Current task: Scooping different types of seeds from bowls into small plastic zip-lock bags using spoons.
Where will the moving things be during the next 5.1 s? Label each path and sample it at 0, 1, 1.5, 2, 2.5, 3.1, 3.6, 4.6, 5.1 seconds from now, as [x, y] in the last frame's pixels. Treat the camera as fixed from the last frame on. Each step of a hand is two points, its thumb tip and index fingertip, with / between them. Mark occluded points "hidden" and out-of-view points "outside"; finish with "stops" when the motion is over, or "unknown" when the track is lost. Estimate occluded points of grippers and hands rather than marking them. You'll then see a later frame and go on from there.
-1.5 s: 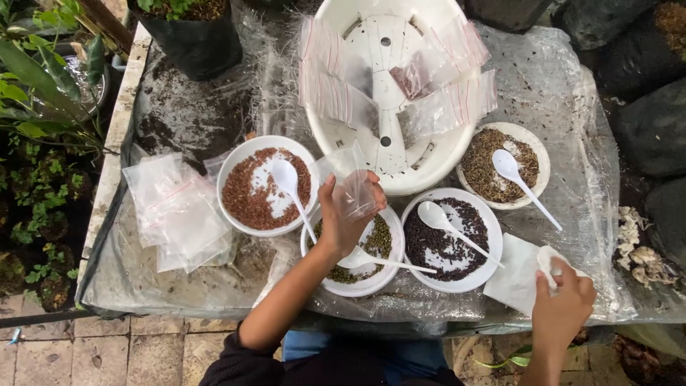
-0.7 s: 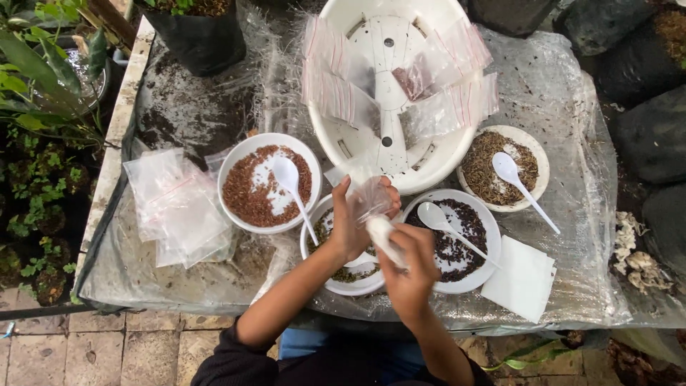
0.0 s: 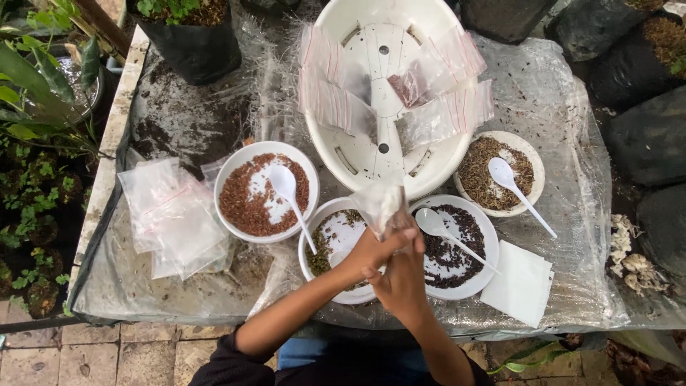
crumpled white tissue: [390, 209] [368, 235] [366, 272] [363, 251] [587, 268] [547, 259] stops
small clear zip-lock bag: [381, 208] [375, 240] [357, 227] [362, 235] [342, 212] [365, 221] [409, 229] [346, 204] [348, 204]
white plastic spoon: [343, 257] [343, 257] [343, 257] [343, 257] [343, 257] [343, 257] [343, 257] [393, 229] [358, 263]
left hand: [418, 236]/[419, 235] [389, 233]/[396, 199] [360, 201]/[366, 182] [369, 206]/[380, 197] [316, 181]/[349, 169] [351, 189]/[374, 185] [424, 252]/[423, 215] [378, 222]/[346, 169] [379, 217]/[350, 171]
right hand: [368, 269]/[375, 222] [367, 284]/[359, 252] [359, 292]/[348, 267] [348, 279]/[347, 253] [587, 270]/[598, 257] [385, 238]/[381, 232] [414, 224]/[414, 228] [399, 234]/[407, 236] [375, 268]/[378, 267]

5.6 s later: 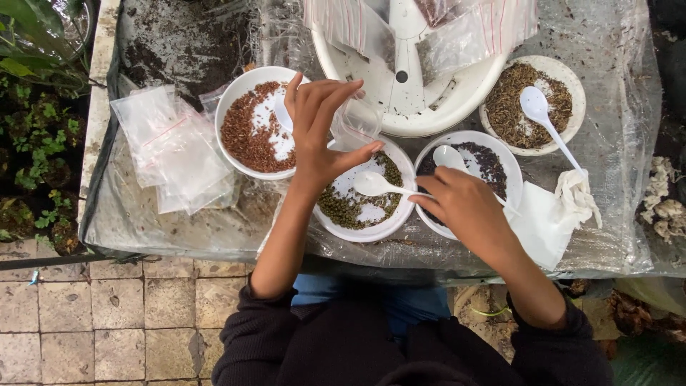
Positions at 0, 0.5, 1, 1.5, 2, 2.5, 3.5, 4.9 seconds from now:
small clear zip-lock bag: [356, 124] [357, 122] [358, 122] [356, 125] [359, 140] [369, 144] [361, 134] [370, 148]
white plastic spoon: [392, 189] [420, 182] [376, 224] [383, 200] [464, 176] [438, 157] [371, 206] [464, 150]
left hand: [390, 138]/[360, 83] [388, 145]/[359, 79] [388, 143]/[361, 81] [385, 151]/[362, 84] [388, 173]/[376, 106] [402, 173]/[387, 111] [388, 158]/[370, 101] [393, 176]/[387, 124]
right hand: [412, 195]/[418, 184] [445, 197]/[444, 190] [389, 233]/[387, 228] [405, 209]/[401, 201] [491, 190]/[491, 181] [458, 180]/[466, 168] [383, 215]/[380, 205] [492, 172]/[501, 163]

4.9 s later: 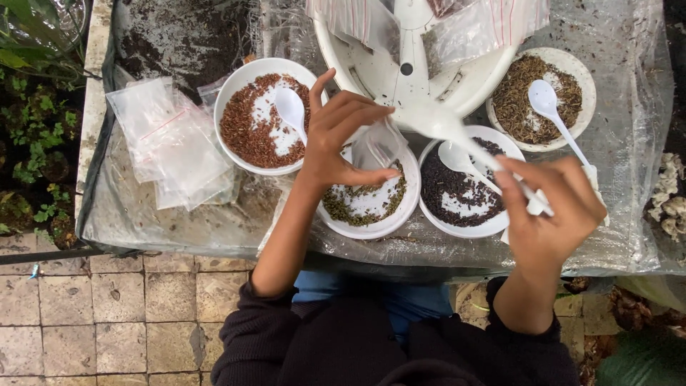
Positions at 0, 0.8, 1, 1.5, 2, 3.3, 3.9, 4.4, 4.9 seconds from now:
small clear zip-lock bag: [375, 145] [388, 117] [414, 101] [437, 128] [445, 121] [435, 116] [421, 143] [429, 105] [442, 108]
white plastic spoon: [472, 147] [401, 191] stops
left hand: [399, 174]/[393, 120] [379, 129]/[412, 95] [403, 140]/[404, 114] [425, 146]/[399, 140] [425, 144]/[410, 146] [417, 137]/[406, 142] [439, 170]/[438, 110] [421, 144]/[416, 125] [415, 134]/[403, 140]
right hand: [501, 170]/[511, 161] [401, 144]/[394, 129] [421, 139]/[421, 113] [424, 144]/[416, 158] [427, 148]/[420, 158] [437, 142]/[425, 124] [409, 168]/[422, 142] [459, 135]/[452, 130] [439, 146]/[430, 131]

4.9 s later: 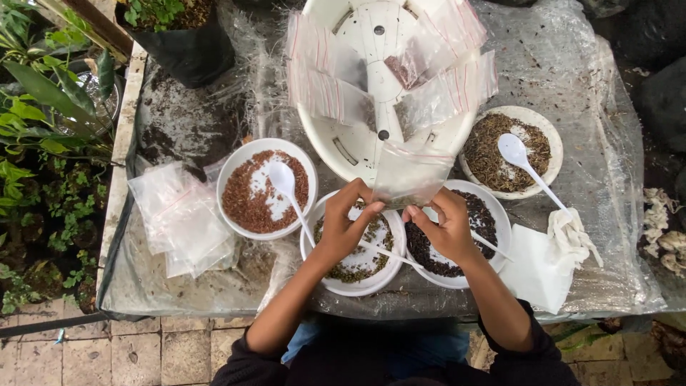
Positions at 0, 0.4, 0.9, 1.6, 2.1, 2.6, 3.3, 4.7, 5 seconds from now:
small clear zip-lock bag: [409, 175] [411, 184] [384, 191] [369, 95] [395, 84] [430, 107] [446, 105] [429, 107] [429, 107]
left hand: [385, 202]/[376, 207] [399, 216]/[389, 202] [383, 202]/[374, 192] [354, 85]/[351, 97] [377, 51]/[366, 61] [416, 93]/[411, 112] [444, 99]/[414, 124] [234, 247]/[232, 243] [230, 245]/[218, 239]
right hand: [413, 206]/[403, 194] [414, 210]/[407, 202] [397, 214]/[391, 203] [394, 209]/[400, 207] [394, 207]/[402, 207] [394, 207]/[402, 209] [394, 206]/[401, 208] stops

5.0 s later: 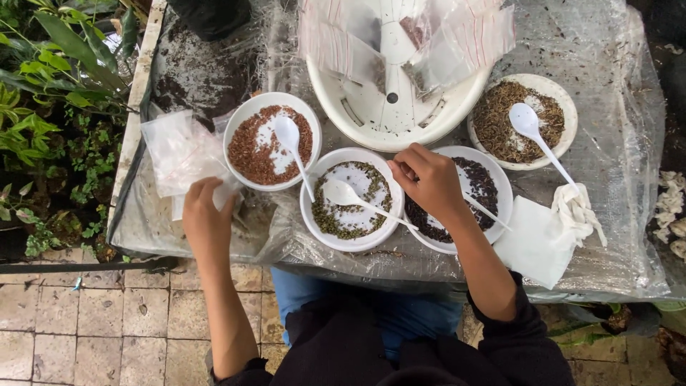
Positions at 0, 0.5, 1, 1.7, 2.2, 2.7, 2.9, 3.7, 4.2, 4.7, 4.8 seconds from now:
small clear zip-lock bag: [204, 195] [201, 181] [274, 191] [343, 217] [339, 230] [345, 219] [343, 215] [333, 217] [337, 217] [339, 214] [347, 214]
left hand: [232, 192]/[221, 184] [183, 187]/[182, 180] [235, 202]/[245, 205] [299, 205]/[359, 196] [340, 219]/[370, 212] [357, 228]/[362, 197] [354, 220]/[363, 197] [342, 209]/[355, 192] [339, 209]/[358, 196] [329, 214]/[354, 191] [323, 217]/[357, 186]
right hand: [391, 162]/[396, 169] [390, 162]/[395, 170] [364, 220]/[360, 198] [357, 236]/[357, 239] [360, 256]/[359, 251] [351, 251]/[360, 253] [356, 250]/[353, 252] [354, 232]/[351, 234] [359, 240]/[365, 242] [354, 240]/[353, 236] [355, 242]/[352, 234]

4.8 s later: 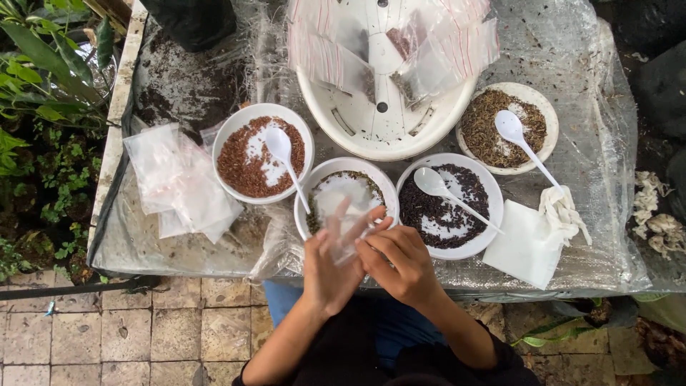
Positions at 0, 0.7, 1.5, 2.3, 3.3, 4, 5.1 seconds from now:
crumpled white tissue: [563, 214] [563, 214] [563, 214] [563, 214] [595, 236] [393, 259] [371, 260]
small clear zip-lock bag: [345, 223] [354, 232] [335, 228] [311, 211] [285, 234] [336, 227] [349, 234]
left hand: [322, 228]/[352, 195] [351, 242]/[372, 210] [344, 232]/[369, 211] [313, 224]/[339, 203] [287, 241]/[313, 221] [329, 238]/[364, 215] [357, 250]/[382, 240]
right hand: [355, 251]/[351, 243] [373, 244]/[373, 250] [379, 237]/[378, 245] [400, 280]/[403, 255] [602, 267]/[616, 264] [374, 300]/[376, 277] [333, 337]/[351, 272]

